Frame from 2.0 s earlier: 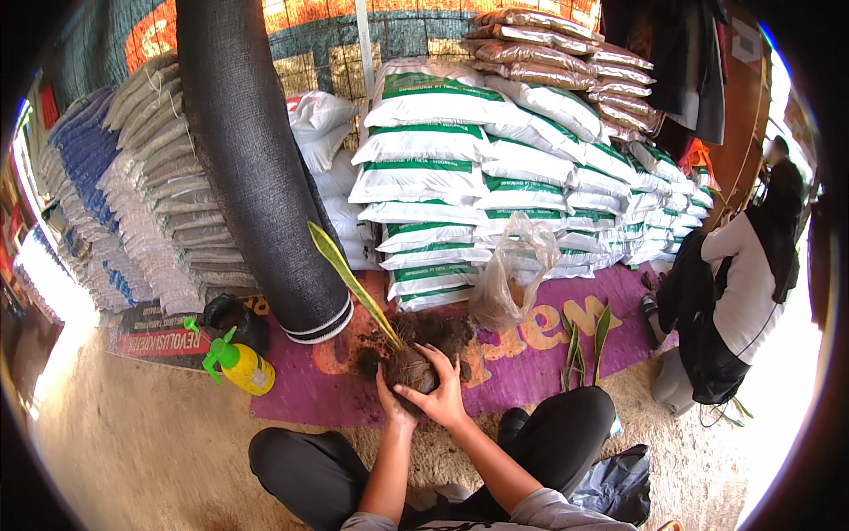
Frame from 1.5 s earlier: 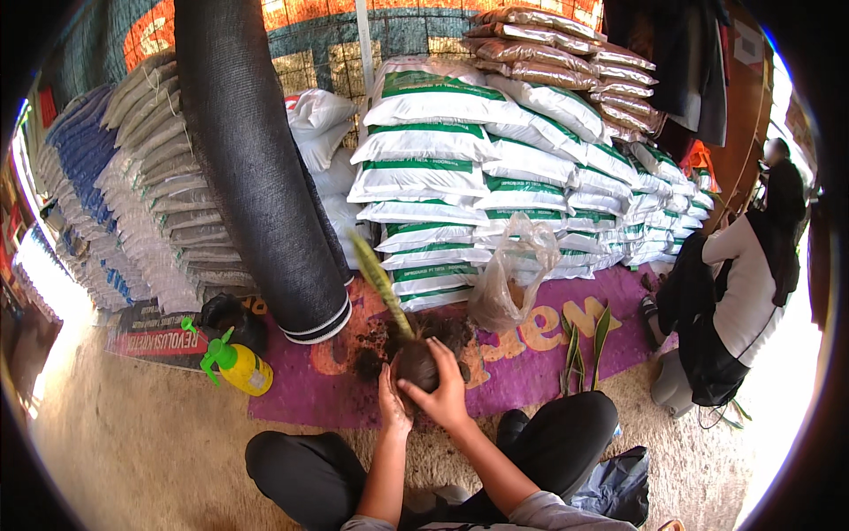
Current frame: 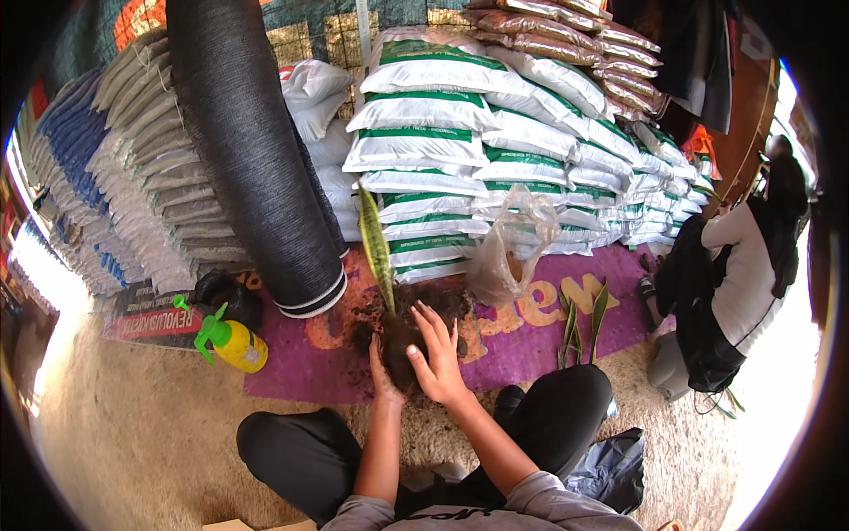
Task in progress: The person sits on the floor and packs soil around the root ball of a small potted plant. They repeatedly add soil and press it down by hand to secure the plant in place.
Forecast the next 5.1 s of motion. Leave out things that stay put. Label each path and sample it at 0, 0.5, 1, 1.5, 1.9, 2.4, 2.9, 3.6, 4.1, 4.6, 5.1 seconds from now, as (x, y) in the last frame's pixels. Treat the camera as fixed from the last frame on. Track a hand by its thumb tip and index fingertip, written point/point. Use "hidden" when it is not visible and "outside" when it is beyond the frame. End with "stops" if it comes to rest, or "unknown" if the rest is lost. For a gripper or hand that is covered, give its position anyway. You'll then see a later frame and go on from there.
snake plant with soil root ball: (399, 339) (398, 341) (400, 343) (402, 355) (415, 340) (413, 338) (409, 340) (417, 345) (407, 342) (420, 346) (415, 348)
left hand: (369, 336)/(399, 323) (374, 338)/(400, 325) (378, 332)/(407, 320) (375, 334)/(403, 324) (385, 336)/(410, 326) (391, 336)/(403, 328) (389, 335)/(410, 328) (394, 341)/(409, 332) (381, 338)/(403, 328) (395, 341)/(415, 330) (392, 341)/(417, 333)
right hand: (410, 348)/(417, 311) (395, 359)/(406, 321) (397, 356)/(420, 308) (407, 359)/(427, 305) (410, 356)/(434, 311) (406, 358)/(427, 313) (406, 359)/(425, 319) (405, 361)/(425, 322) (404, 363)/(419, 321) (410, 363)/(434, 323) (419, 367)/(430, 323)

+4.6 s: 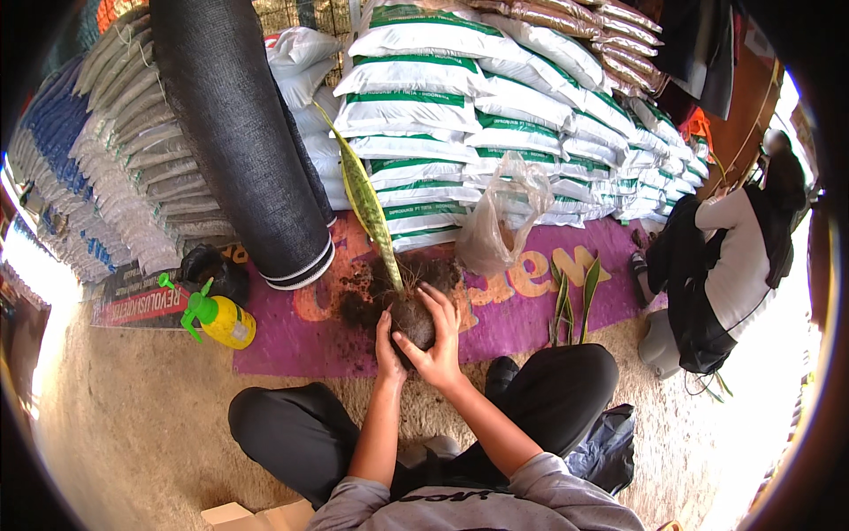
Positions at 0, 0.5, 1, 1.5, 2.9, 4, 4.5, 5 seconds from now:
snake plant with soil root ball: (410, 316) (404, 318) (412, 316) (397, 313) (419, 312) (356, 330) (354, 322) (341, 328)
left hand: (383, 312)/(404, 300) (380, 312)/(406, 303) (371, 309)/(392, 296) (375, 308)/(401, 297) (375, 307)/(398, 297) (329, 318)/(351, 311) (323, 309)/(344, 300) (311, 314)/(332, 308)
right hand: (399, 335)/(424, 292) (409, 339)/(420, 292) (416, 312)/(430, 284) (398, 327)/(412, 291) (408, 322)/(440, 277) (411, 342)/(415, 326) (454, 353)/(453, 354) (391, 337)/(385, 311)

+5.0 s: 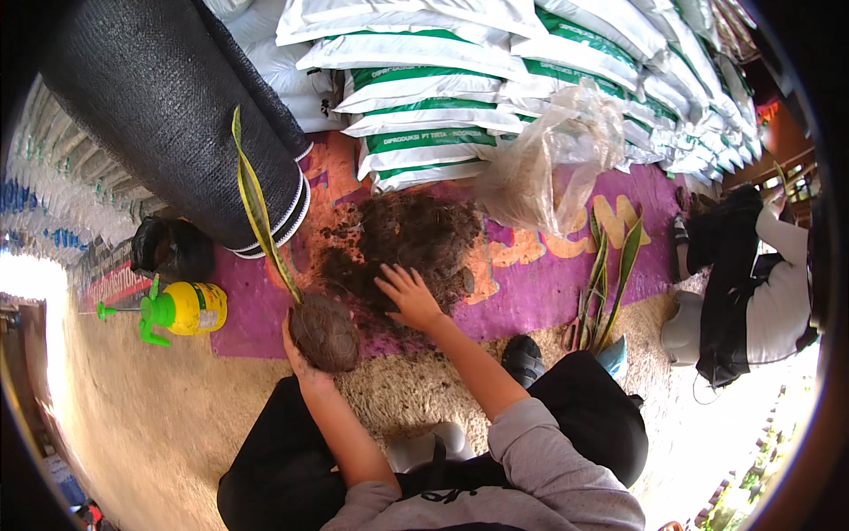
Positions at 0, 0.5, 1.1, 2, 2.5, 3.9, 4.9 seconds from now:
snake plant with soil root ball: (322, 328) (323, 331) (339, 326) (333, 330) (334, 330) (421, 369) (404, 393)
left hand: (280, 314)/(308, 299) (286, 316)/(308, 303) (302, 308)/(332, 293) (294, 313)/(324, 298) (295, 316)/(323, 300) (381, 334)/(425, 314) (385, 341)/(406, 328)
right hand: (390, 308)/(382, 278) (399, 260)/(404, 249) (431, 214)/(426, 218) (398, 271)/(393, 246) (423, 241)/(425, 236) (449, 390)/(463, 332) (417, 424)/(426, 363)

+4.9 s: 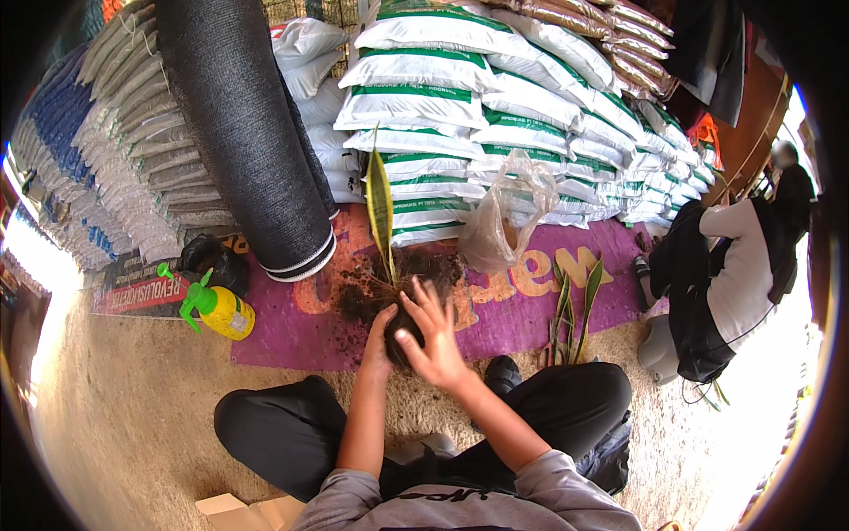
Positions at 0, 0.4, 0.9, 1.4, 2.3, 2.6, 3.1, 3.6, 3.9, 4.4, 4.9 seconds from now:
snake plant with soil root ball: (401, 332) (408, 333) (413, 336) (403, 329) (404, 341) (396, 333) (390, 325) (421, 299) (405, 310) (398, 335) (399, 334)
left hand: (389, 304)/(404, 302) (389, 309)/(400, 308) (398, 312)/(406, 310) (375, 307)/(393, 305) (378, 303)/(399, 298) (367, 304)/(389, 295) (353, 303)/(400, 292) (396, 287)/(416, 282) (378, 296)/(406, 285) (372, 303)/(396, 290) (371, 305)/(390, 293)
right hand: (409, 329)/(415, 288) (417, 305)/(418, 283) (388, 274)/(389, 264) (425, 252)/(430, 227) (376, 281)/(409, 225) (365, 272)/(407, 205) (440, 265)/(439, 235) (428, 318)/(440, 271) (408, 323)/(430, 272) (364, 282)/(390, 237) (384, 266)/(411, 231)

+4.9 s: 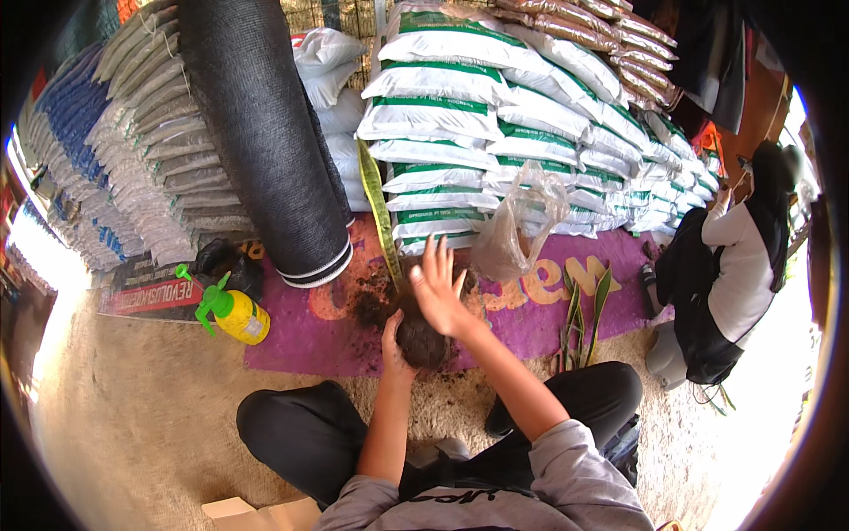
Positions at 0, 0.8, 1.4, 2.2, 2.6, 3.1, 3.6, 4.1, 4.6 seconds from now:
snake plant with soil root ball: (421, 337) (416, 335) (437, 319) (419, 328) (442, 312) (437, 325) (429, 325) (433, 333) (436, 318)
left hand: (393, 308)/(411, 298) (398, 316)/(415, 308) (401, 310)/(419, 302) (404, 312)/(426, 299) (407, 309)/(424, 300) (419, 310)/(431, 305) (407, 307)/(426, 301) (414, 311)/(432, 305) (406, 308)/(425, 301)
right hand: (410, 269)/(434, 237) (418, 340)/(431, 290) (433, 319)/(455, 282) (410, 344)/(425, 291) (451, 309)/(462, 279) (437, 328)/(449, 296) (423, 331)/(438, 299) (433, 323)/(437, 302) (443, 318)/(448, 290)

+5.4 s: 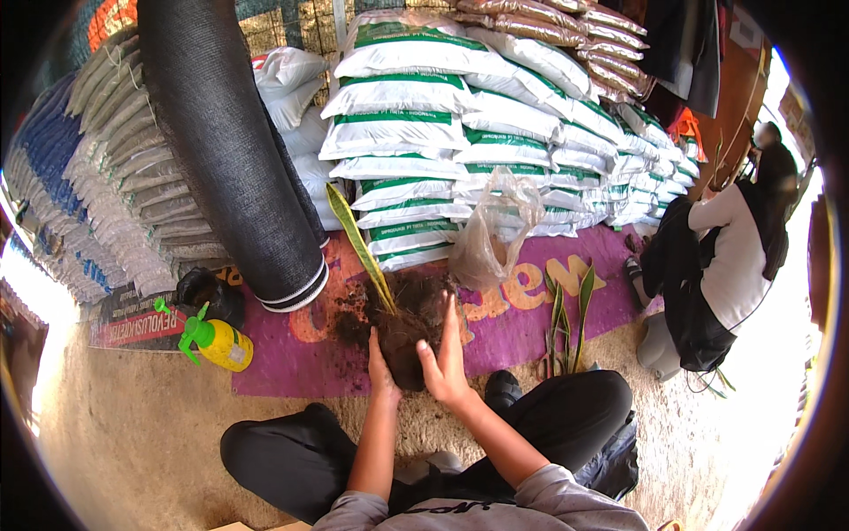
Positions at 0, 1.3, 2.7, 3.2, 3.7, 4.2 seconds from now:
snake plant with soil root ball: (405, 345) (422, 312) (401, 325) (394, 339) (401, 343) (408, 358)
left hand: (371, 331)/(398, 321) (381, 327)/(380, 307) (373, 320)/(396, 307) (373, 326)/(392, 316) (380, 326)/(395, 316) (389, 335)/(393, 322)
right hand: (410, 345)/(436, 300) (412, 323)/(433, 296) (394, 343)/(419, 295) (390, 347)/(397, 307) (389, 315)/(424, 265) (384, 277)/(413, 243)

